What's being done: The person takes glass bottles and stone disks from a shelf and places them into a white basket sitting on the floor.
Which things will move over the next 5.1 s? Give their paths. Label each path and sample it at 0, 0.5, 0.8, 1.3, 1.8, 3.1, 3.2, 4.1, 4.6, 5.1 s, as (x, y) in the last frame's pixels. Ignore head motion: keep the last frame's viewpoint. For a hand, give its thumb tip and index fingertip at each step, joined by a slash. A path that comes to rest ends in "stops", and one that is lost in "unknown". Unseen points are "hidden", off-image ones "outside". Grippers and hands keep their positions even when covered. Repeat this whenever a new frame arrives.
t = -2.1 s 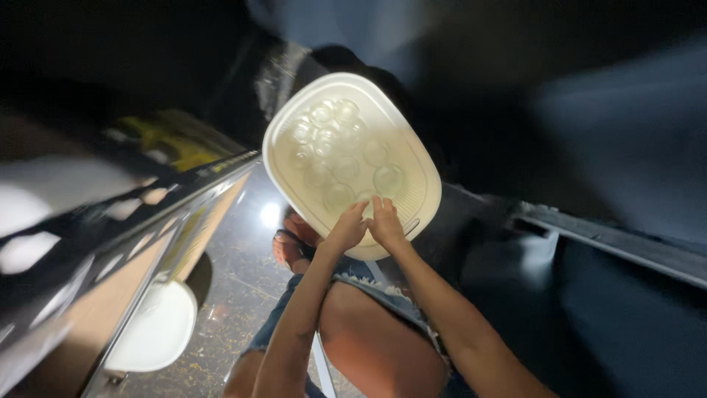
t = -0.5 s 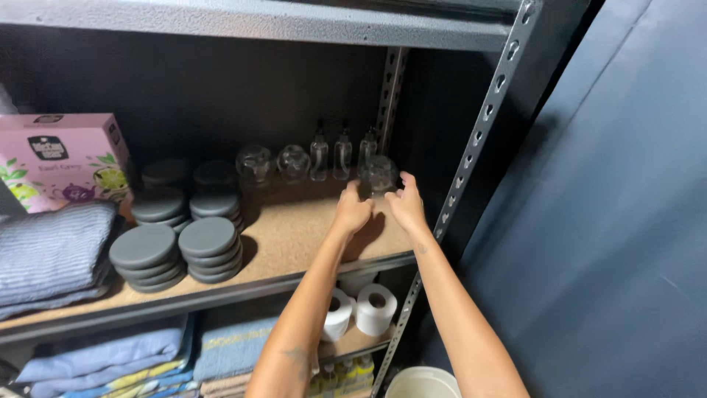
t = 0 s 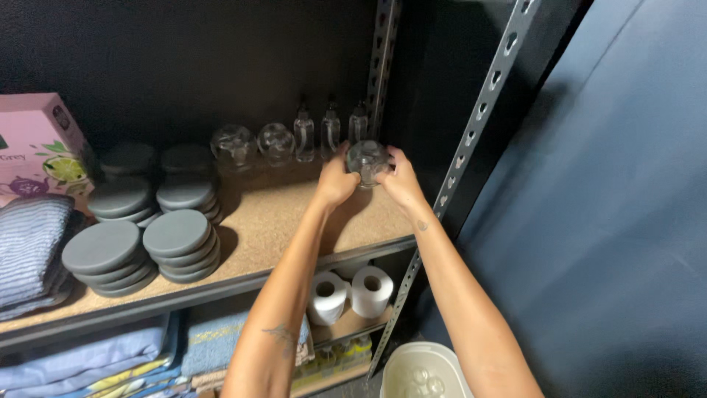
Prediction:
round glass bottle: (368, 161) (352, 187) (352, 195) (363, 207) (437, 299) outside outside outside hidden hidden
left hand: (359, 174)/(349, 143) (349, 199)/(333, 168) (354, 215)/(342, 170) (360, 233)/(352, 177) (434, 339)/(430, 268) outside outside outside outside/(428, 397) (360, 301)/(348, 263)
right hand: (373, 175)/(386, 145) (365, 202)/(368, 163) (362, 212)/(359, 166) (373, 229)/(370, 176) (451, 330)/(447, 268) outside outside outside outside/(428, 396) (368, 313)/(369, 278)

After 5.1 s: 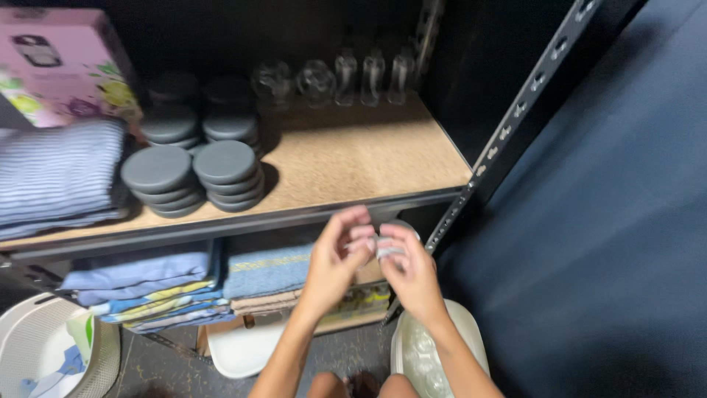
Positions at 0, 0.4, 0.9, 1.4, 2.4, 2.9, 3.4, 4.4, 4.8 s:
round glass bottle: (272, 82) (272, 82) (236, 88) (253, 110) (280, 125) (368, 283) (447, 340) (439, 337) (430, 341)
left hand: (374, 246)/(365, 208) (298, 123)/(279, 107) (287, 116)/(292, 120) (277, 129)/(232, 104) (316, 141)/(263, 112) (384, 307)/(352, 230) (441, 378)/(430, 308) (424, 359)/(429, 332) (418, 359)/(421, 335)
right hand: (382, 260)/(385, 226) (307, 117)/(302, 92) (262, 104)/(240, 65) (273, 110)/(263, 91) (292, 136)/(292, 95) (382, 298)/(376, 224) (444, 374)/(446, 315) (434, 355)/(441, 332) (426, 359)/(432, 337)

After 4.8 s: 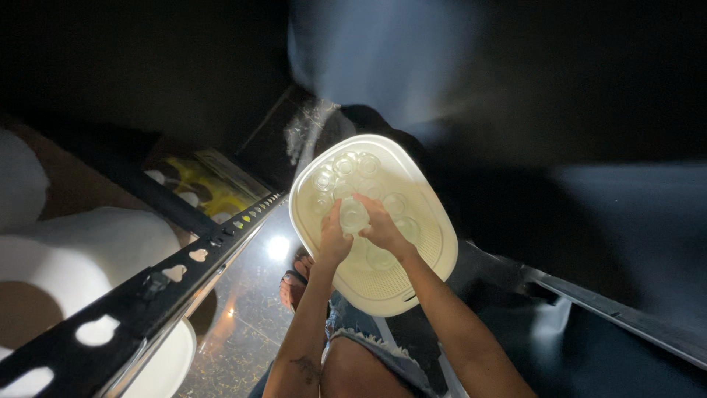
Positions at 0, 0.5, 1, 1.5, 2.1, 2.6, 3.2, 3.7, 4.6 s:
left hand: (351, 234)/(338, 197) (356, 230)/(335, 195) (358, 231)/(340, 195) (362, 232)/(341, 196) (328, 317)/(298, 274) unknown
right hand: (359, 232)/(353, 195) (353, 232)/(352, 190) (357, 231)/(357, 189) (359, 235)/(358, 191) (333, 310)/(333, 259) unknown

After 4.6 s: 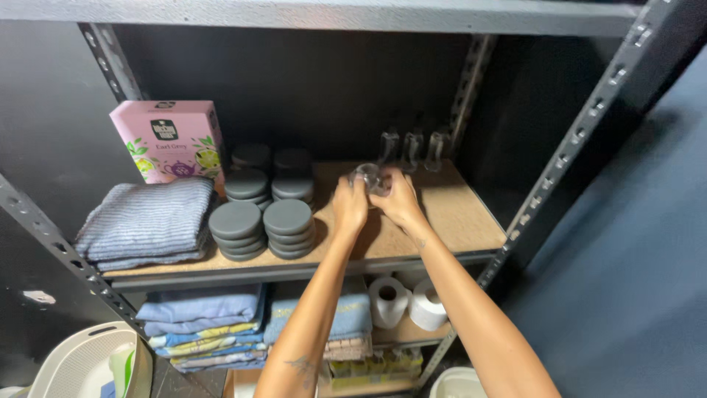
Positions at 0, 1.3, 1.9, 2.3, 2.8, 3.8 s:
round glass bottle: (369, 180) (506, 373) (469, 392) (458, 383) (463, 392) hidden
left hand: (358, 175)/(353, 178) outside/(489, 365) outside/(452, 391) outside/(446, 380) outside outside
right hand: (365, 197)/(378, 172) outside/(509, 368) outside/(470, 384) outside/(456, 383) outside/(461, 395) outside

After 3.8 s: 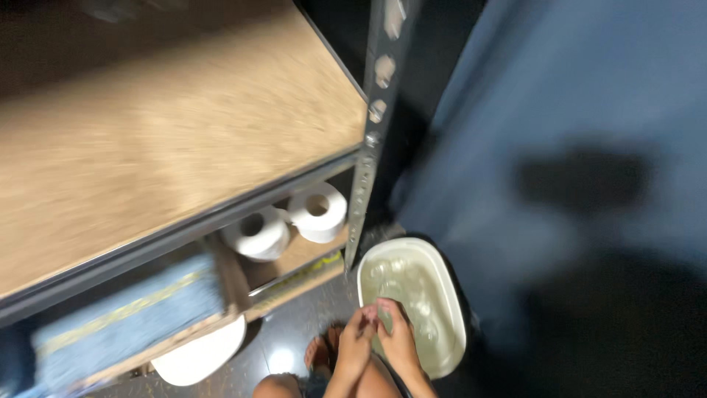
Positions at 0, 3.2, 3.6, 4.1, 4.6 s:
left hand: (373, 321)/(376, 309) outside (74, 294)/(104, 290) outside outside
right hand: (380, 322)/(377, 300) (100, 211)/(106, 161) (143, 106)/(129, 47) outside outside

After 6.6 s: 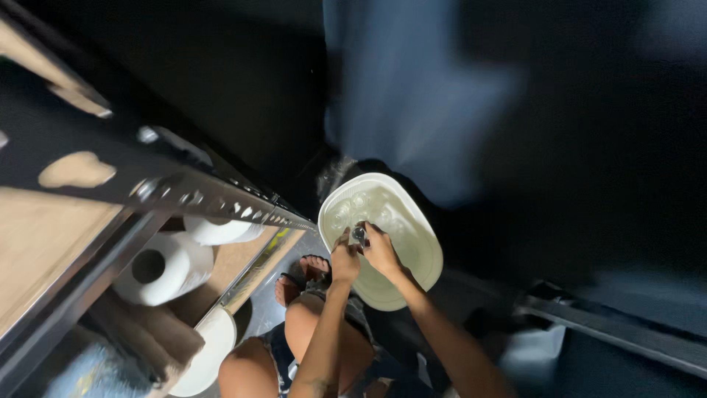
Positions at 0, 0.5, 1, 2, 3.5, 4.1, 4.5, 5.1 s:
clear bottle with black pump: (359, 235) (352, 237) (348, 243) hidden hidden hidden hidden (330, 246)
clear bottle with black pump: outside outside outside outside outside hidden (302, 353) (367, 271)
left hand: (352, 242)/(346, 227) (350, 246)/(344, 234) (354, 251)/(347, 241) (246, 357)/(244, 313) outside unknown
right hand: (359, 245)/(359, 227) (350, 242)/(349, 225) (345, 248)/(345, 228) (253, 321)/(238, 296) outside unknown

